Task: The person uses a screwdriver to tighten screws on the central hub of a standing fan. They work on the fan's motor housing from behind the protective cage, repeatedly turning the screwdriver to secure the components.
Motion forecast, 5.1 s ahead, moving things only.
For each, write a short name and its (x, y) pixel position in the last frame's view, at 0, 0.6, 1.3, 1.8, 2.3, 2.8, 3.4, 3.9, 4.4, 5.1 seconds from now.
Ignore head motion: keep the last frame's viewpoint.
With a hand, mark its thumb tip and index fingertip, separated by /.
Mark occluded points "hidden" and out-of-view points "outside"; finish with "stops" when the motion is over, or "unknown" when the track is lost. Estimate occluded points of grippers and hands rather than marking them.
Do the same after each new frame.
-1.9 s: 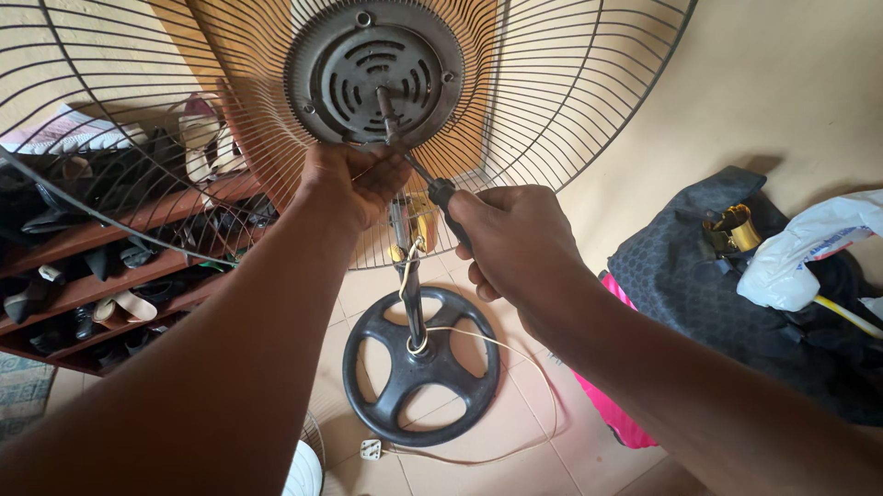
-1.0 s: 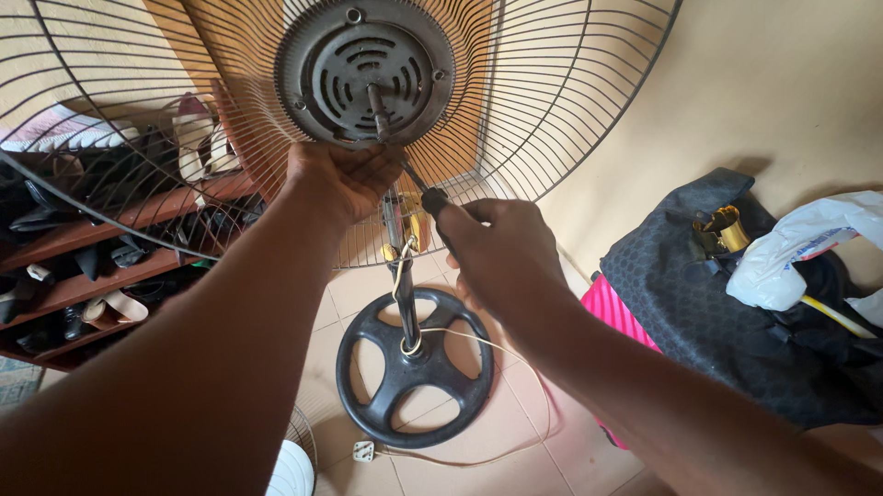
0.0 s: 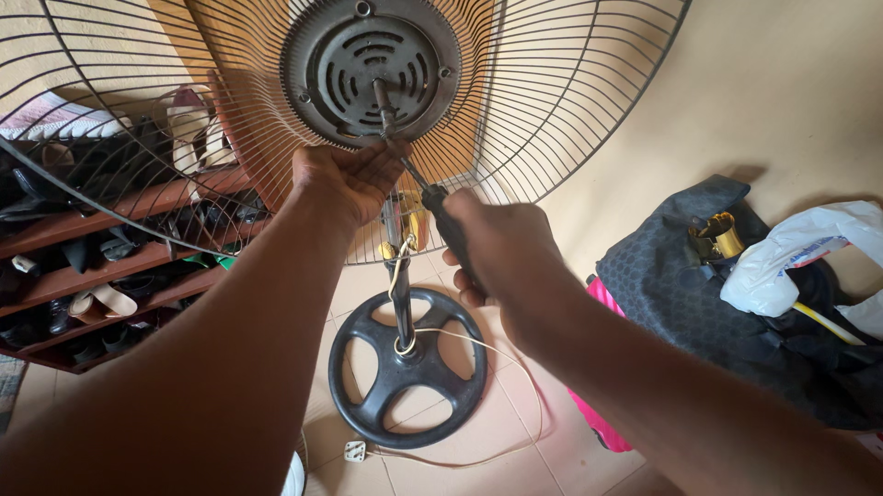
black and orange screwdriver: (436, 203) (443, 207) (439, 211) (454, 229) (460, 234) (445, 234) (419, 247) (446, 239) (463, 230) (443, 227)
left hand: (350, 156)/(384, 146) (353, 152)/(385, 146) (356, 156)/(386, 148) (377, 160)/(403, 149) (378, 157)/(406, 152) (390, 159)/(407, 158) (407, 163)/(410, 159) (418, 179)/(427, 178) (438, 168)/(437, 183) (424, 178)/(438, 181)
right hand: (455, 199)/(449, 235) (445, 234)/(477, 224) (435, 221)/(454, 249) (458, 228)/(454, 252) (472, 222)/(452, 264) (431, 242)/(451, 280) (422, 305)/(426, 329) (432, 221)/(433, 282) (458, 279)/(479, 272) (436, 227)/(430, 260)

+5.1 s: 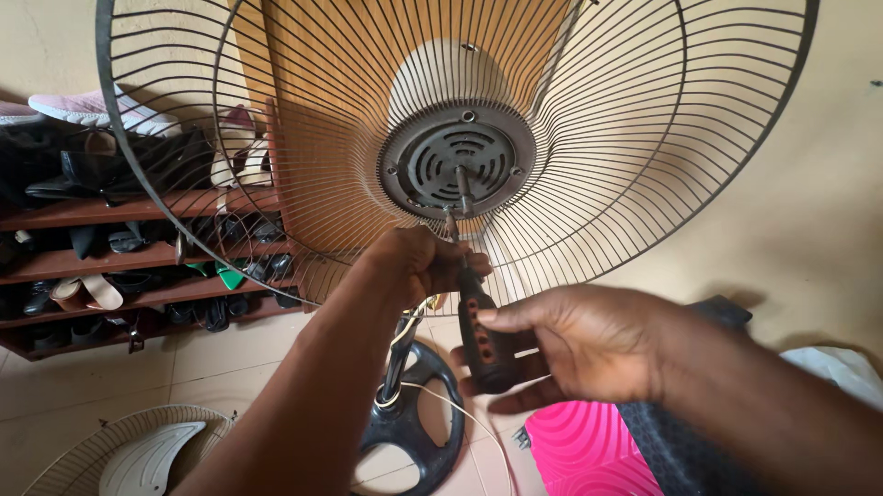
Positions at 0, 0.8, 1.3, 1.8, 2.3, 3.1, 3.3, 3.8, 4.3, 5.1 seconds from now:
black and orange screwdriver: (472, 299) (477, 293) (487, 291) (476, 303) (477, 300) (494, 301) (486, 300) (470, 306) (491, 298) (491, 313)
left hand: (456, 244)/(466, 247) (453, 231)/(459, 233) (455, 232)/(461, 230) (465, 239)/(464, 245) (453, 236)/(465, 243) (421, 214)/(449, 214) (420, 215)/(452, 219) (424, 219)/(451, 218) stops
right hand: (484, 311)/(466, 336) (477, 227)/(488, 242) (494, 289)/(473, 325) (451, 316)/(459, 320) (492, 325)/(451, 344) (512, 293)/(495, 329) (480, 325)/(485, 334) (452, 316)/(448, 344) (483, 311)/(488, 339) (483, 323)/(480, 349)

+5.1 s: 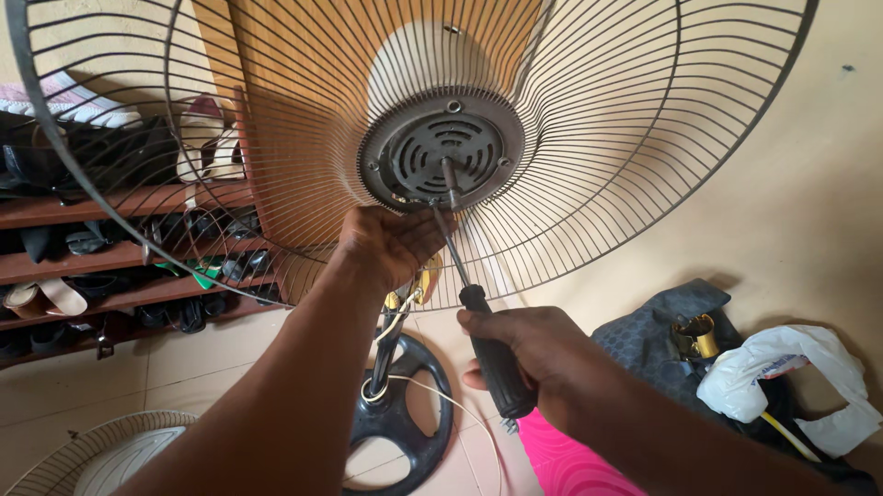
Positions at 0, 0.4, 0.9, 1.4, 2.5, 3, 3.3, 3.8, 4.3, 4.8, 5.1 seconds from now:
black and orange screwdriver: (475, 300) (476, 299) (485, 303) (477, 301) (476, 299) (485, 285) (481, 284) (481, 279) (492, 275) (482, 279) (483, 285)
left hand: (401, 214)/(432, 212) (402, 213)/(431, 211) (434, 213)/(438, 211) (433, 218)/(437, 212) (453, 222)/(466, 226) (470, 223)/(457, 237) (457, 220)/(457, 224) (455, 229)/(458, 229) (466, 224)/(460, 240) (460, 230)/(463, 243) (469, 237)/(468, 241)
right hand: (466, 311)/(465, 337) (488, 300)/(469, 320) (467, 358)/(493, 343) (485, 330)/(483, 357) (503, 293)/(466, 326) (468, 310)/(481, 324) (506, 275)/(478, 302) (477, 273)/(479, 290) (479, 300)/(485, 310) (484, 295)/(480, 310) (462, 315)/(474, 322)

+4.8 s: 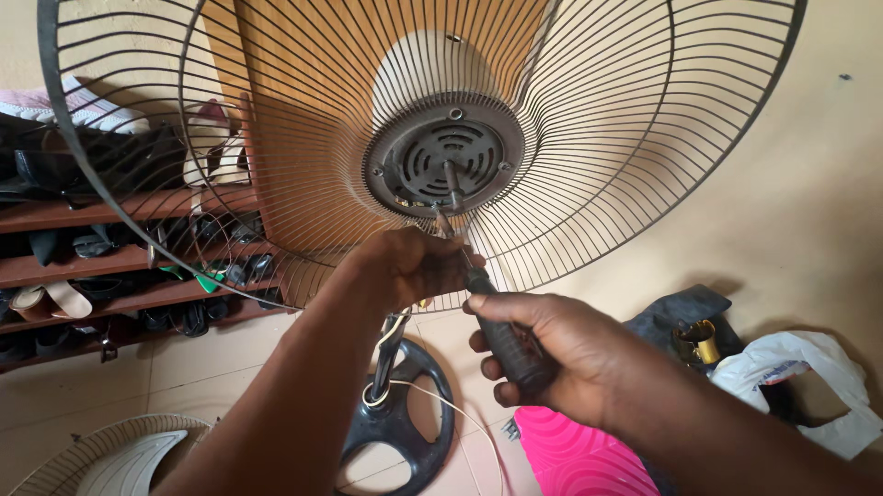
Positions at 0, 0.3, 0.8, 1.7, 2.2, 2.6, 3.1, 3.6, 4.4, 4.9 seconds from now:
black and orange screwdriver: (480, 285) (481, 291) (481, 284) (482, 300) (489, 282) (488, 280) (477, 291) (489, 294) (478, 304) (468, 305)
left hand: (459, 236)/(462, 248) (468, 242)/(468, 246) (451, 231)/(467, 246) (461, 241)/(466, 249) (477, 238)/(468, 247) (462, 233)/(461, 236) (470, 238)/(461, 242) (458, 238)/(468, 246) (417, 210)/(444, 211) (422, 221)/(446, 211)
right hand: (480, 301)/(477, 316) (458, 321)/(471, 328) (481, 300)/(478, 314) (497, 305)/(470, 332) (478, 306)/(494, 329) (500, 288)/(487, 307) (450, 321)/(471, 325) (476, 313)/(491, 329) (458, 328)/(488, 333) (457, 344)/(461, 346)

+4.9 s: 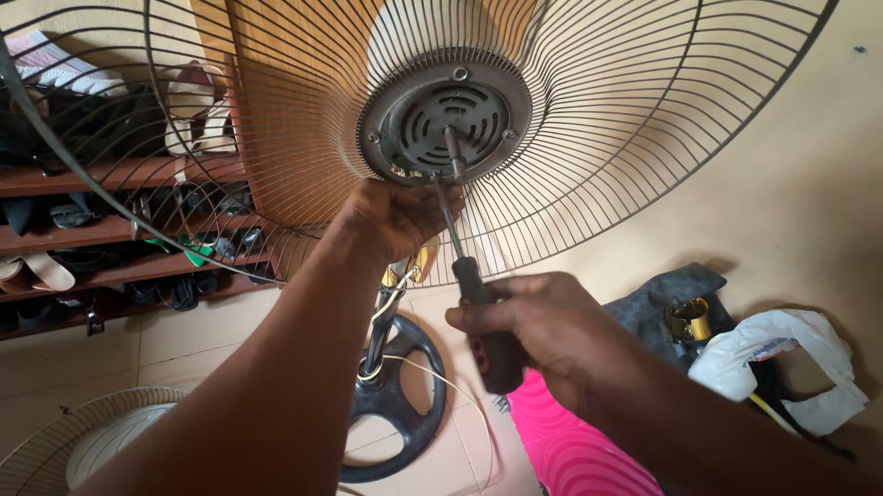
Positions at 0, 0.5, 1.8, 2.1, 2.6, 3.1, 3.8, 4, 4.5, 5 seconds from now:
black and orange screwdriver: (468, 278) (477, 262) (466, 275) (488, 275) (498, 264) (489, 263) (486, 265) (484, 265) stops
left hand: (418, 193)/(443, 183) (416, 196)/(444, 185) (419, 180)/(447, 182) (431, 173)/(443, 181) (434, 178)/(439, 181) (422, 200)/(437, 185) stops
right hand: (457, 318)/(460, 320) (471, 276)/(467, 306) (466, 300)/(455, 318) (483, 312)/(494, 319) (497, 302)/(505, 303) (503, 258)/(500, 299) (492, 271)/(484, 302) (490, 270)/(483, 302) (491, 268)/(485, 303) (495, 269)/(482, 289)

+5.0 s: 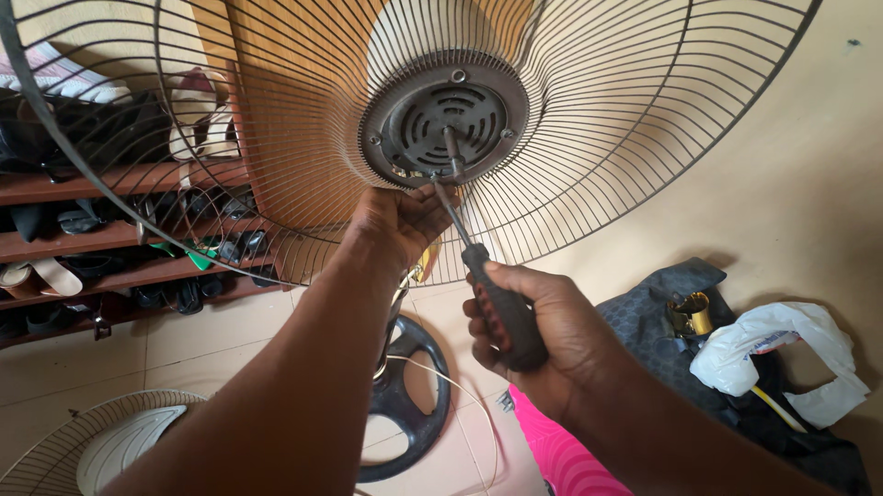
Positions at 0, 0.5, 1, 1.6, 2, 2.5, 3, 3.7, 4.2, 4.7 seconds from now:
black and orange screwdriver: (479, 265) (472, 269) (476, 267) (472, 258) (478, 266) (456, 274) (469, 266) stops
left hand: (420, 202)/(441, 182) (451, 196)/(454, 195) (439, 187)/(457, 188) (448, 206)/(454, 208) (442, 204)/(451, 213) (443, 208)/(448, 209) (465, 211)/(458, 211) (464, 212)/(454, 222) (456, 210)/(460, 216) (459, 214)/(455, 221)
right hand: (495, 268)/(484, 288) (441, 299)/(478, 290) (492, 263)/(448, 301) (478, 271)/(478, 306) (469, 298)/(474, 310) (464, 276)/(442, 298) (445, 289)/(473, 288) (460, 298)/(465, 303) (482, 285)/(452, 317) (468, 292)/(468, 310)

